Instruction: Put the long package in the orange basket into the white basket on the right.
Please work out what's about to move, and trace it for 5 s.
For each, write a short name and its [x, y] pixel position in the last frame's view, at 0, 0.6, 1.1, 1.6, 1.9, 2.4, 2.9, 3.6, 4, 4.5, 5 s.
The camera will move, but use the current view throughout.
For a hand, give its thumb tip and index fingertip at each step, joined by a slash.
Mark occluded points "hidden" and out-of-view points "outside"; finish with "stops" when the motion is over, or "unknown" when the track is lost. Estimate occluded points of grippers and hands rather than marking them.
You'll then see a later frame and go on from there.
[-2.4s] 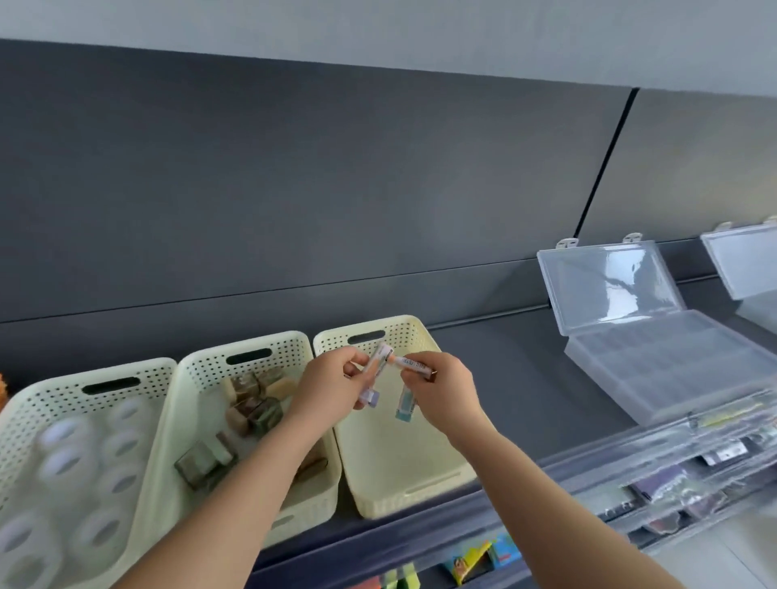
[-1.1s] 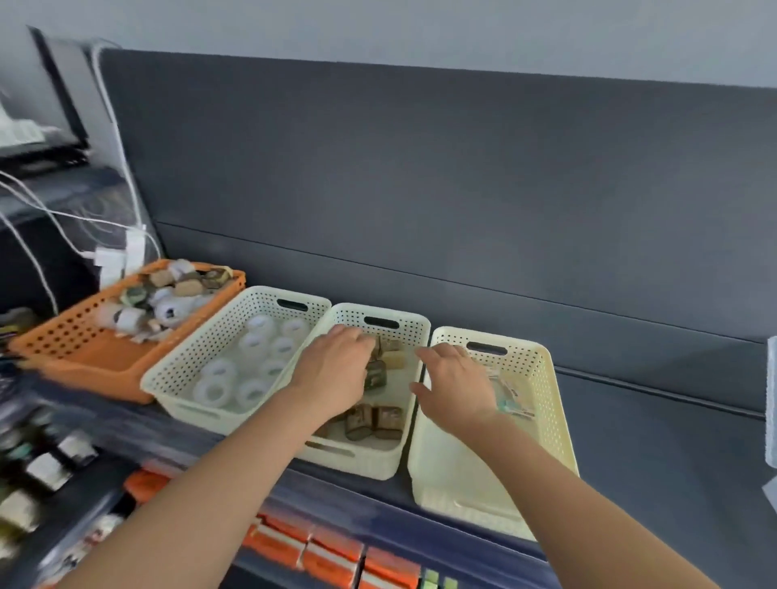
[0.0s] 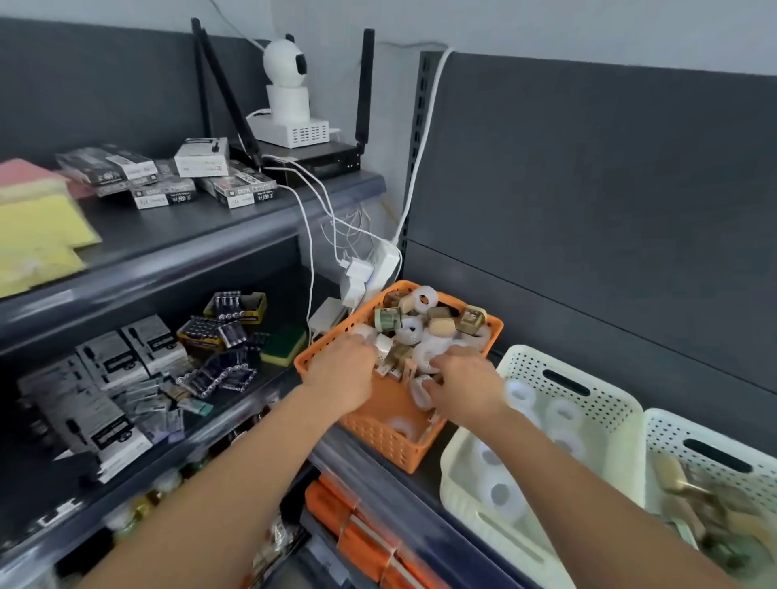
clear tape roll: [362, 336] [390, 343] [462, 310] [537, 395] [530, 388] hidden hidden hidden hidden hidden hidden
clear tape roll: hidden [416, 348] [493, 317] [571, 417] [553, 411] [571, 415] stops
clear tape roll: hidden hidden [362, 336] [362, 336] [362, 336] hidden hidden [509, 383] [532, 398] stops
tape roll with patterned core: [422, 391] [422, 391] [422, 391] [422, 391] [422, 390] [422, 388] [412, 378] [542, 395] [517, 398] [485, 402] [485, 402]
left hand: [361, 363]/[378, 341] [383, 347]/[375, 354] [457, 309]/[455, 312] [510, 389]/[535, 392] [508, 385]/[530, 387] [374, 338]/[385, 343] [366, 335]/[373, 337] [507, 386]/[512, 378] [506, 413]/[526, 408] [386, 365]/[403, 366] [372, 382]/[387, 354]
right hand: [422, 376]/[430, 364] [415, 353]/[428, 363] [495, 329]/[499, 330] [576, 433]/[577, 442] [546, 403]/[547, 400] [421, 372]/[439, 375] [411, 365]/[420, 363] [524, 395]/[546, 383] [524, 424]/[532, 420] [398, 403]/[398, 400] [390, 419]/[388, 413]

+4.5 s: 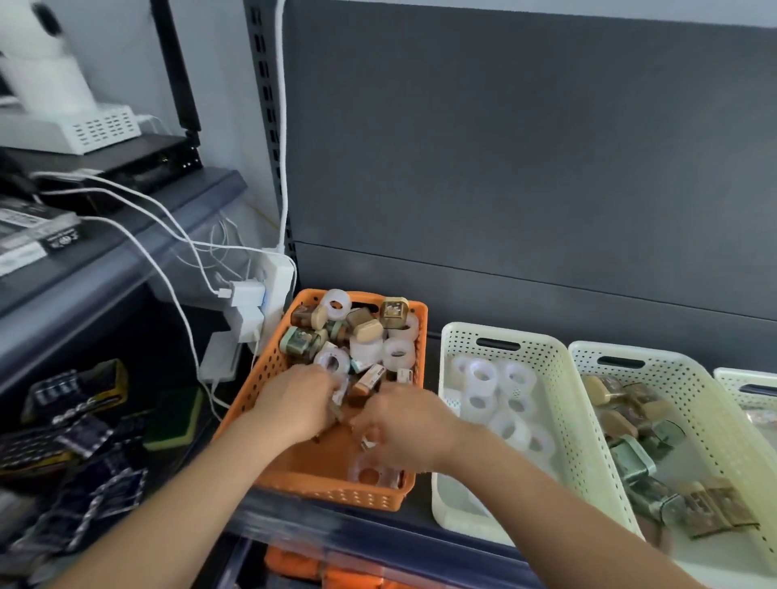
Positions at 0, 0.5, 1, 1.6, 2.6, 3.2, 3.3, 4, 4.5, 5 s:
clear tape roll: [331, 361] [331, 361] [333, 360] [422, 342] hidden hidden hidden hidden hidden hidden
clear tape roll: [370, 470] [359, 463] [358, 420] [451, 369] hidden hidden hidden hidden hidden hidden
brown pencil sharpener: [324, 397] [324, 397] [324, 397] [324, 397] [324, 397] [284, 413] [275, 413] [391, 349] [689, 413] [681, 429]
green pencil sharpener: [300, 344] [300, 344] [300, 344] [300, 344] [300, 344] [301, 344] [299, 343] [441, 331] [662, 413] [646, 403]
left hand: [325, 401]/[343, 393] [313, 425]/[317, 385] [317, 369]/[320, 381] [418, 337]/[423, 337] [340, 388]/[341, 374] [308, 425]/[324, 384] [304, 420]/[314, 381] [410, 369]/[413, 335] [633, 409]/[637, 380] [628, 434]/[604, 429]
right hand: [361, 448]/[358, 442] [353, 464]/[347, 456] [359, 397]/[356, 399] [455, 353]/[455, 353] [378, 382]/[378, 379] [293, 358]/[297, 328] [294, 357]/[298, 328] [435, 338]/[440, 317] [676, 424]/[675, 396] [657, 410]/[658, 391]

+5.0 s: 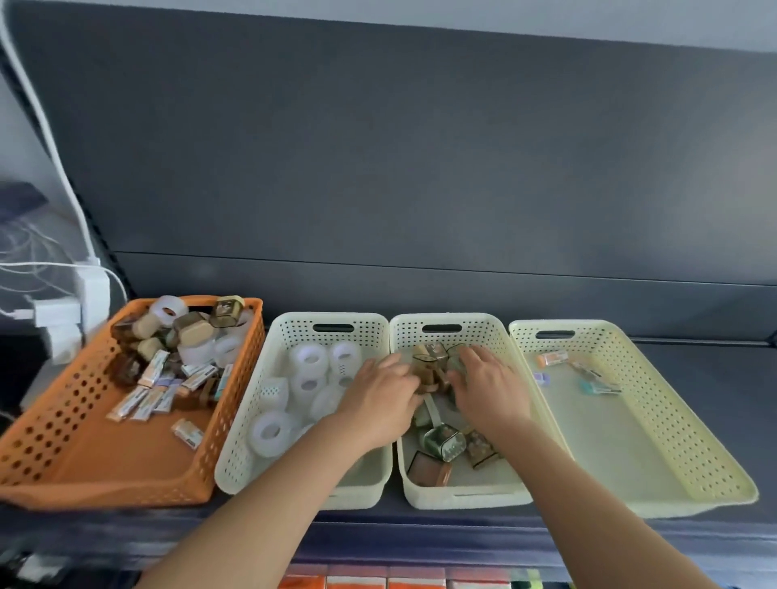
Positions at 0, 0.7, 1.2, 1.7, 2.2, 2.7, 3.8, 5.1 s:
bunch of long lead packages, orange: [136, 403] [142, 398] [145, 395] [132, 421] [121, 431] [174, 345] [574, 386] hidden
bunch of long lead packages, orange: hidden hidden hidden [117, 403] [134, 447] [191, 343] [581, 405] hidden
left hand: [421, 390]/[412, 390] [182, 374]/[195, 375] [131, 408]/[132, 401] [122, 433]/[123, 426] [127, 447]/[112, 441] [206, 357]/[204, 344] [545, 388]/[549, 386] [184, 364]/[200, 356]
right hand: [450, 365]/[457, 349] [224, 376]/[227, 362] [187, 389]/[182, 384] [166, 415]/[167, 410] [148, 450]/[167, 442] [206, 350]/[220, 337] [597, 399]/[581, 386] [258, 355]/[259, 345]

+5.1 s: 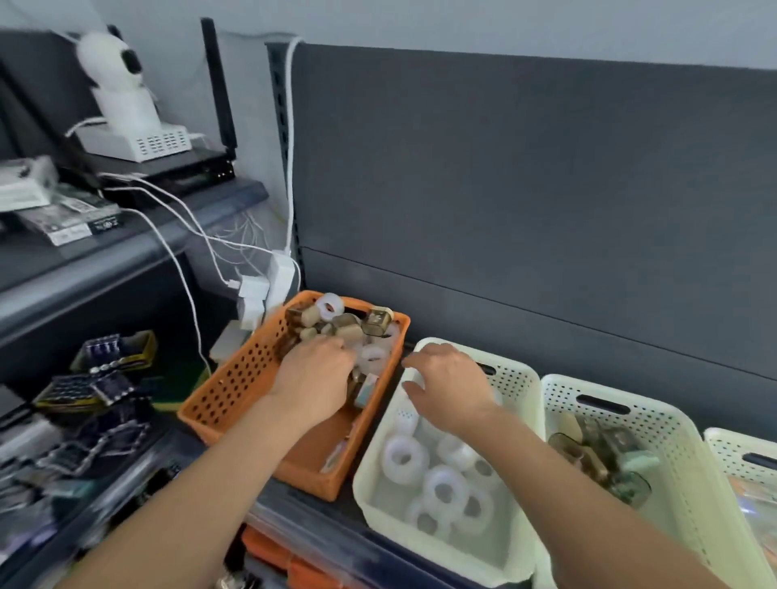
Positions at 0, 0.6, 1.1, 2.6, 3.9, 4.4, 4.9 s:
brown sharpener with beige cap: [307, 316] [318, 318] [328, 319] hidden hidden hidden hidden
square olive-brown sharpener: [378, 321] [378, 321] [378, 321] [378, 321] [369, 325] [441, 373] [648, 545]
dark brown pencil sharpener: [286, 347] [286, 347] [286, 347] [286, 347] hidden [390, 363] [602, 529]
left hand: [341, 363]/[353, 359] [297, 325]/[316, 289] [329, 326]/[327, 303] [482, 405]/[498, 398] [300, 345]/[309, 323] [397, 375]/[400, 340] [606, 530]/[622, 478]
right hand: [404, 375]/[404, 363] [328, 336]/[336, 307] [330, 339]/[344, 306] [569, 435]/[548, 411] [359, 327]/[361, 310] [427, 379]/[437, 352] [650, 553]/[631, 507]

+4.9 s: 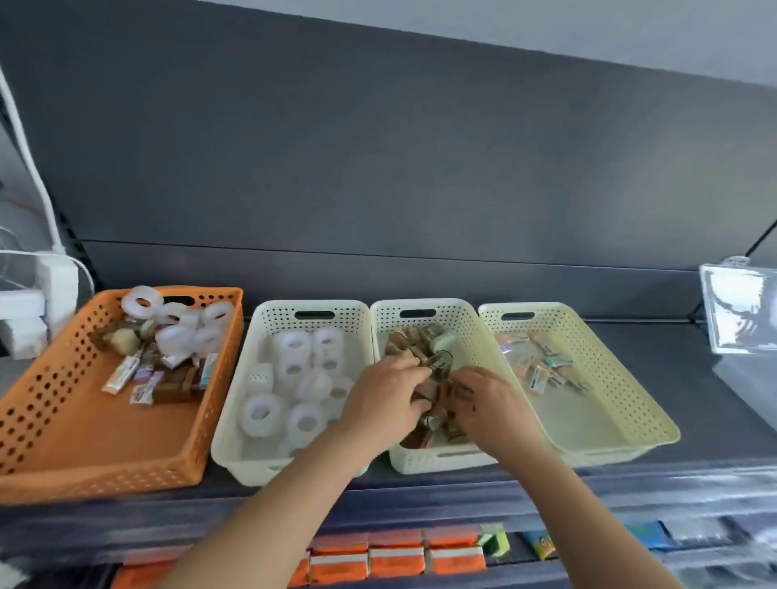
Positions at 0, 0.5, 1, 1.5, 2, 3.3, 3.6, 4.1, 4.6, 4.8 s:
square olive-brown sharpener: [459, 393] [462, 410] hidden hidden hidden hidden hidden hidden hidden hidden
clear tape roll: [209, 339] [209, 339] [206, 340] [202, 342] [210, 332] [282, 372] hidden hidden hidden hidden
clear tape roll: [142, 301] [142, 301] [142, 301] [142, 301] [142, 301] [142, 301] [142, 301] [151, 298] [157, 304] [180, 296]
left hand: [431, 394]/[434, 355] [417, 413]/[420, 379] [247, 362]/[260, 348] [141, 361]/[159, 332] [170, 337]/[169, 340] [248, 366]/[254, 350] [172, 350]/[179, 336] [112, 319]/[136, 272] [144, 301]/[146, 291] [171, 294]/[172, 279]
right hand: [458, 397]/[444, 374] [473, 397]/[447, 377] [323, 355]/[313, 334] [189, 347]/[200, 345] [211, 334]/[210, 334] [283, 358]/[286, 351] [210, 342]/[217, 340] [202, 327]/[208, 318] [216, 318]/[213, 319] [221, 313]/[221, 307]

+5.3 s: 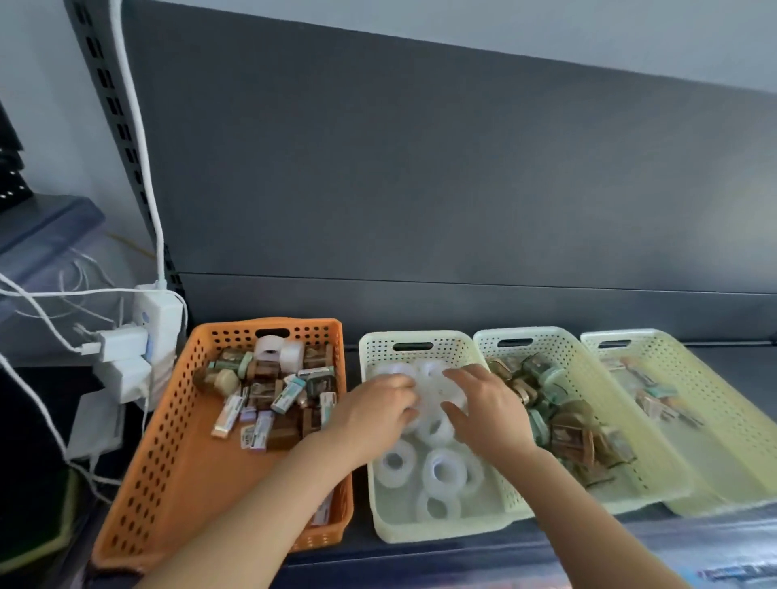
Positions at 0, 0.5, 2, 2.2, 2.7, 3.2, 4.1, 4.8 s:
clear tape roll: [447, 392] [408, 403] hidden hidden hidden hidden hidden hidden
bunch of long lead packages, purple and orange: [244, 421] [244, 421] [245, 406] [244, 425] [239, 379] [401, 349] [681, 405] [680, 422]
bunch of long lead packages, teal: [289, 393] [289, 393] [273, 408] [269, 418] [258, 361] [429, 347] [709, 426] [725, 430]
left hand: [413, 403]/[419, 396] [371, 400]/[378, 387] [243, 437]/[234, 397] [245, 437]/[240, 417] [249, 383]/[243, 362] [400, 351]/[410, 337] [654, 417]/[663, 399] [585, 364]/[587, 360]
right hand: [446, 400]/[444, 374] [409, 397]/[407, 370] [296, 402]/[292, 390] [285, 409]/[284, 401] [264, 374]/[281, 377] [419, 361]/[435, 374] [703, 436]/[688, 425] [635, 374]/[625, 359]

